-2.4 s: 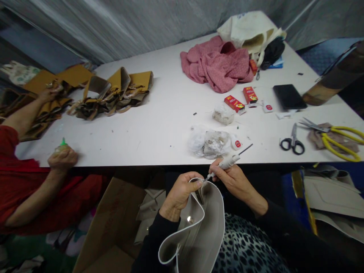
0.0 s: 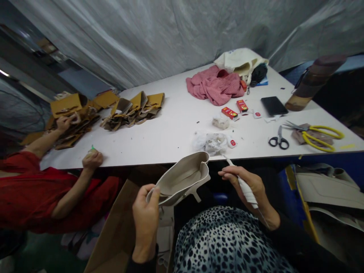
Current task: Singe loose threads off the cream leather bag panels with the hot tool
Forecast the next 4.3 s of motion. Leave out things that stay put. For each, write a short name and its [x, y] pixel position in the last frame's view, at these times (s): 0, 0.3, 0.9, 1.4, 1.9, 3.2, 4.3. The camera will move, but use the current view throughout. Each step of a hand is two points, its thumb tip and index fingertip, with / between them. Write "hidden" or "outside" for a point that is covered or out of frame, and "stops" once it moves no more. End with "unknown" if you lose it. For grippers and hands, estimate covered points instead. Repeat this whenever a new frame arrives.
white pen-shaped hot tool: [246, 190] [228, 185] [197, 178] [208, 177] [204, 188] [201, 175] [227, 140]
cream leather bag: [181, 180] [188, 188] [181, 194] [183, 193] [178, 197] [181, 208] [206, 191]
left hand: [159, 186]/[157, 189] [171, 204]/[167, 210] [163, 208]/[161, 216] [160, 210]/[158, 218] [155, 212]/[155, 223] [193, 171]/[195, 167] [209, 166]/[208, 167]
right hand: [226, 176]/[222, 172] [216, 176]/[212, 169] [199, 171]/[193, 172] [200, 176]/[202, 175] [196, 182]/[195, 182] [193, 167]/[192, 168] [216, 139]/[216, 142]

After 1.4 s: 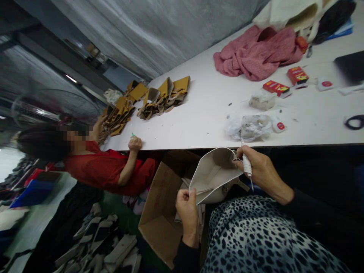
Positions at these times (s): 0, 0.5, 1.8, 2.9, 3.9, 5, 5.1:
white pen-shaped hot tool: [246, 163] [242, 174] [239, 160] [275, 120] [286, 129] [287, 119] [281, 119]
cream leather bag: [215, 176] [211, 180] [217, 190] [243, 178] [251, 183] [242, 177] [241, 177]
left hand: [193, 189]/[191, 195] [188, 190]/[189, 199] [228, 155]/[229, 152] [245, 151]/[243, 153] [260, 155]/[258, 157] [244, 147]/[240, 151] [242, 146]/[237, 150]
right hand: [235, 161]/[238, 161] [232, 167]/[231, 166] [228, 151]/[227, 152] [257, 120]/[257, 124] [268, 131]/[264, 144] [268, 116]/[265, 122] [263, 117]/[261, 122]

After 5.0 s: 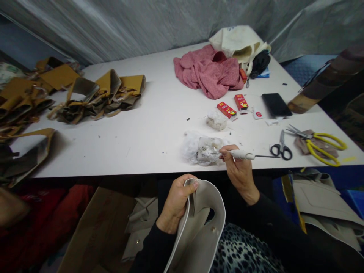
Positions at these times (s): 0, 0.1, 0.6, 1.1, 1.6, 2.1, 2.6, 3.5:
white pen-shaped hot tool: [239, 155] [234, 153] [220, 144] [230, 162] [225, 165] [234, 211] [254, 203] [221, 215]
cream leather bag: [199, 227] [197, 228] [195, 233] [199, 234] [201, 236] [201, 241] [200, 253] outside
left hand: [201, 183]/[197, 184] [199, 183]/[195, 184] [201, 186]/[197, 185] [205, 189]/[201, 187] [206, 189]/[201, 187] [205, 189]/[201, 188] [206, 195]/[200, 192] [211, 219]/[202, 205]
right hand: [223, 150]/[220, 153] [219, 151]/[217, 152] [207, 148]/[211, 151] [215, 166]/[213, 176] [210, 169]/[211, 180] [213, 205]/[210, 204] [232, 188]/[225, 185] [203, 210]/[205, 208]

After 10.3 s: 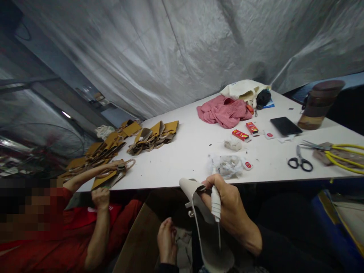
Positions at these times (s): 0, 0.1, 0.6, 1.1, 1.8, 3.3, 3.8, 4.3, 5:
white pen-shaped hot tool: [216, 202] [212, 206] [211, 218] [213, 201] [268, 176] [240, 161] [247, 169] [249, 174] [256, 165]
cream leather bag: [206, 225] [206, 225] [210, 237] [214, 235] [155, 225] [222, 219] [227, 221] [228, 222] [225, 215]
left hand: [166, 209]/[167, 209] [162, 208]/[164, 209] [197, 212]/[204, 192] [199, 198]/[204, 188] [141, 183]/[140, 191] [222, 189]/[223, 190] [229, 189]/[229, 190] [230, 190]/[231, 191] [225, 188]/[225, 191]
right hand: [203, 192]/[206, 191] [202, 196]/[202, 195] [204, 205]/[201, 208] [205, 192]/[206, 192] [252, 167]/[240, 158] [229, 161]/[230, 163] [235, 170]/[234, 179] [236, 175]/[235, 183] [243, 162]/[240, 169]

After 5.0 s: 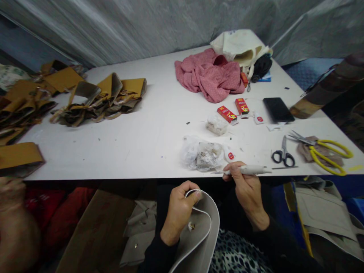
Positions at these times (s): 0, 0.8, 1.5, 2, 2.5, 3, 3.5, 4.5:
white pen-shaped hot tool: [249, 170] [208, 154] [229, 175] [226, 177] [237, 212] [259, 226] [268, 217] [263, 180]
cream leather bag: [198, 235] [188, 240] [192, 247] [194, 251] [195, 254] [196, 258] [198, 261] [201, 253]
left hand: [201, 193]/[200, 196] [194, 192]/[192, 191] [199, 195]/[197, 195] [203, 198]/[199, 197] [203, 198]/[199, 198] [204, 200]/[200, 201] [206, 204]/[204, 203] [205, 202]/[206, 205]
right hand: [232, 165]/[225, 171] [201, 156]/[207, 159] [212, 178]/[209, 188] [210, 180]/[207, 190] [212, 211]/[208, 211] [222, 216]/[216, 212] [241, 195]/[233, 189] [236, 172]/[234, 175]

